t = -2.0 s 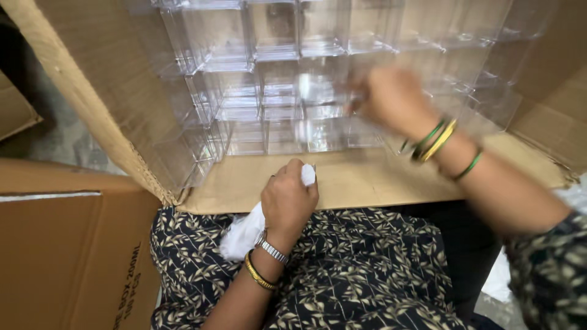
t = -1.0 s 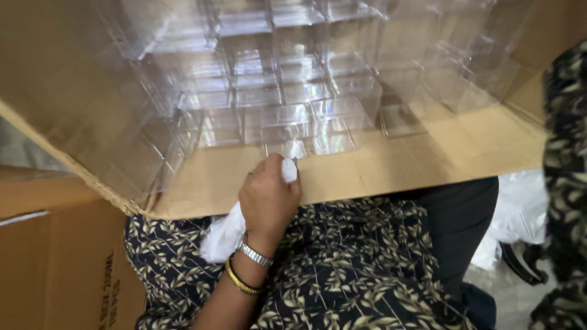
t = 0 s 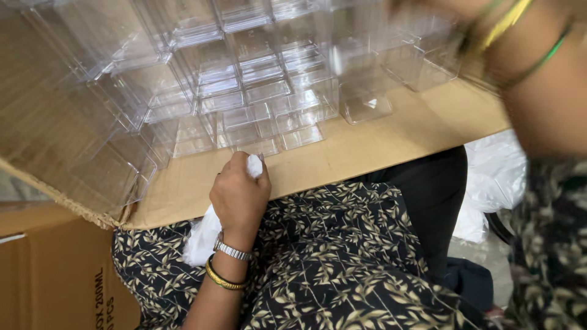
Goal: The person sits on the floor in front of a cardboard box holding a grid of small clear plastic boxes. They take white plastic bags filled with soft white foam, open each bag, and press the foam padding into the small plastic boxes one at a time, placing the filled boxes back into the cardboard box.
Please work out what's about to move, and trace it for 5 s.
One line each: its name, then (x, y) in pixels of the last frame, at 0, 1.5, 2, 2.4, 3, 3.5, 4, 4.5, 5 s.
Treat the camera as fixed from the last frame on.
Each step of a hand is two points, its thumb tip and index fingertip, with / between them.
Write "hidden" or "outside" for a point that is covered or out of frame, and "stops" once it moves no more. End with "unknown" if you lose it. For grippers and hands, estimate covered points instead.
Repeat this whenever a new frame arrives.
bunch of white plastic bags: (205, 234) (194, 230) (194, 233) (194, 232) (288, 250) (282, 248) (292, 258) (292, 254) (292, 259)
clear square plastic box: (360, 46) (324, 124) stops
clear square plastic box: hidden (422, 65) (416, 67) (417, 61) (325, 180) (347, 211) (303, 228) (305, 233) (300, 232)
left hand: (261, 164)/(249, 164) (249, 154)/(235, 159) (252, 156)/(239, 161) (250, 155)/(237, 156) (278, 196)/(285, 154) (237, 207)/(263, 149) (273, 202)/(288, 165) (288, 203)/(294, 167) (285, 208)/(294, 168)
right hand: (394, 46)/(373, 18) (343, 123)/(365, 113) (405, 103)/(434, 44) (392, 85)/(428, 49) (322, 197)/(354, 139) (328, 236)/(346, 149) (311, 235)/(301, 169) (316, 241)/(313, 178) (313, 248)/(306, 174)

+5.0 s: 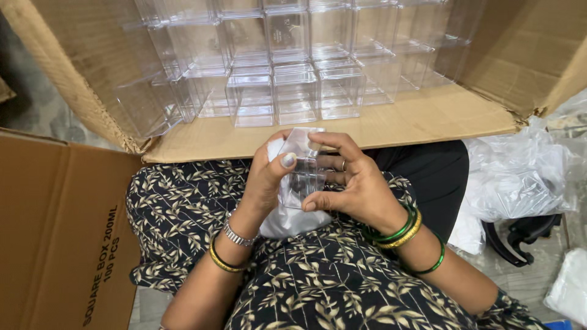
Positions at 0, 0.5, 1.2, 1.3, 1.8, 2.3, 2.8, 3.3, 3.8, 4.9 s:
bunch of white plastic bags: (289, 213) (240, 169) (211, 184) (211, 183) (212, 179) (213, 173) (272, 161) (292, 179) (294, 199) (318, 162)
clear square plastic box: (301, 170) (315, 101) (294, 99) stops
clear square plastic box: hidden hidden hidden hidden outside (381, 86) (383, 84) (339, 96) stops
thin translucent plastic bag: hidden hidden hidden hidden hidden hidden hidden hidden (313, 176) (358, 127)
left hand: (290, 158)/(304, 134) (232, 108)/(223, 103) (243, 133)/(232, 122) (243, 131)/(232, 122) (244, 127)/(235, 118) (247, 113)/(232, 102) (250, 115)/(249, 94) (278, 127)/(283, 111) (303, 155)/(299, 148) (327, 95)/(318, 92)
right hand: (310, 203)/(314, 136) (306, 124)/(322, 76) outside outside (383, 33)/outside (355, 113)/(397, 77) (358, 99)/(398, 62) (314, 136)/(318, 120) (311, 149)/(311, 141) (374, 106)/(370, 80)

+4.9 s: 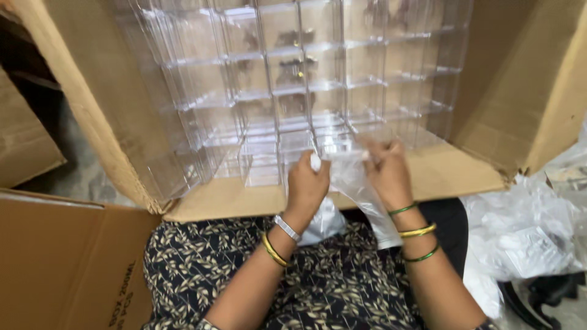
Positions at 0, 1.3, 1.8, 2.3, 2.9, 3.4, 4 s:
bunch of white plastic bags: (323, 222) (318, 258) (323, 244) (307, 234) (296, 261) (285, 258) (268, 226)
clear square plastic box: (338, 160) (380, 258) hidden hidden hidden hidden hidden
thin translucent plastic bag: (360, 188) (380, 262) hidden hidden hidden hidden hidden
thin translucent plastic bag: hidden hidden hidden hidden (316, 241) (302, 238) (311, 201)
left hand: (329, 160)/(321, 158) (348, 198)/(344, 206) (331, 199)/(335, 189) (319, 202)/(313, 198) (307, 215)/(301, 212) (281, 207)/(286, 207) (288, 164)/(281, 161)
right hand: (373, 169)/(367, 147) (391, 226)/(370, 217) (512, 213)/(517, 213) (482, 183)/(493, 179) (322, 213)/(323, 206) (322, 198)/(321, 205) (329, 162)/(321, 147)

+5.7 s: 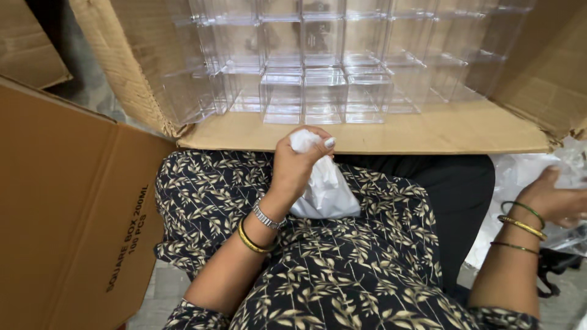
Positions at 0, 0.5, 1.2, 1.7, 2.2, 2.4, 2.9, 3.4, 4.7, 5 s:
bunch of white plastic bags: (323, 188) (312, 190) (314, 198) (333, 203) (323, 166) (326, 171) (333, 178) (325, 195) (321, 172) (323, 188)
clear square plastic box: (366, 97) (366, 97) (366, 97) (366, 97) (356, 103) (359, 106) (374, 119) (377, 176) hidden hidden
thin translucent plastic bag: hidden hidden (346, 180) (356, 190) (343, 93) (355, 91) (374, 106) (378, 176) hidden hidden
left hand: (330, 142)/(326, 140) (316, 138)/(312, 133) (335, 155)/(329, 148) (336, 140)/(339, 148) (331, 105)/(327, 96) (336, 107)/(334, 101) (347, 107)/(350, 111) (353, 128)/(351, 135) (322, 131)/(319, 113) (329, 137)/(320, 129)
right hand: (555, 164)/outside (336, 152)/(338, 143) (362, 153)/(361, 132) (383, 132)/(379, 139) (382, 105)/(385, 89) (392, 104)/(382, 83) (403, 113)/(405, 93) (392, 133)/(370, 132) unknown

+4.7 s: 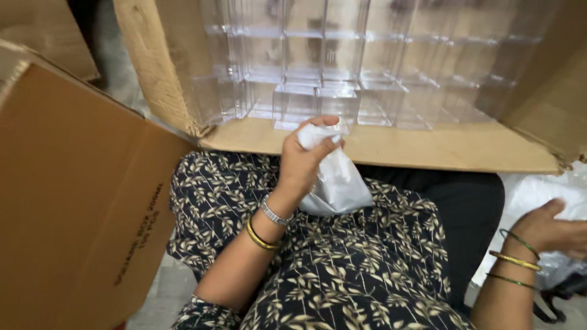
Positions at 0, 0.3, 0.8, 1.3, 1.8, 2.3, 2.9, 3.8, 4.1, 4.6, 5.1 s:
bunch of white plastic bags: (334, 182) (335, 197) (317, 205) (311, 212) (290, 169) (291, 169) (331, 204) (337, 192) (344, 189) (329, 186) (301, 193)
clear square plastic box: (338, 104) (338, 104) (338, 104) (338, 104) (338, 104) (360, 102) (382, 147) hidden hidden hidden hidden
thin translucent plastic bag: hidden hidden (340, 187) (330, 196) (357, 132) (364, 98) (382, 137) hidden hidden hidden hidden
left hand: (337, 142)/(335, 125) (344, 148)/(335, 140) (323, 158)/(318, 152) (298, 138)/(304, 146) (329, 108)/(320, 106) (329, 109)/(322, 107) (346, 131)/(352, 130) (351, 145)/(354, 138) (349, 148)/(355, 140) (329, 141)/(330, 124) (316, 145)/(309, 138)

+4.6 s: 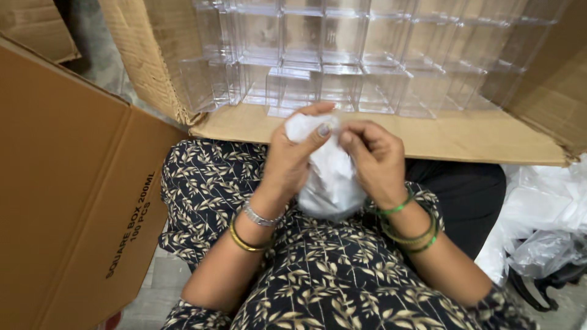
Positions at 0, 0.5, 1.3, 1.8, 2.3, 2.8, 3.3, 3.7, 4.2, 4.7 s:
bunch of white plastic bags: (328, 179) (299, 186) (271, 182) (260, 153) (281, 174) (294, 165) (260, 165) (266, 168) (270, 172) (266, 173)
clear square plastic box: (292, 92) (292, 92) (292, 92) (292, 92) (320, 129) (471, 190) hidden hidden hidden hidden
thin translucent plastic bag: hidden (326, 161) (309, 146) (294, 110) (318, 125) (469, 187) hidden hidden hidden hidden
left hand: (330, 131)/(331, 112) (315, 135)/(308, 127) (272, 103)/(265, 107) (265, 80)/(262, 82) (278, 82)/(281, 86) (321, 105)/(312, 107) (326, 121)/(317, 118) (334, 127)/(325, 122) (339, 133)/(332, 128) (336, 134)/(327, 131)
right hand: (357, 141)/(354, 137) (338, 130)/(347, 122) (332, 91)/(341, 87) (316, 84)/(307, 72) (342, 86)/(317, 84) (496, 184)/(501, 174) (577, 213)/(581, 209) (549, 59)/(556, 49) outside outside

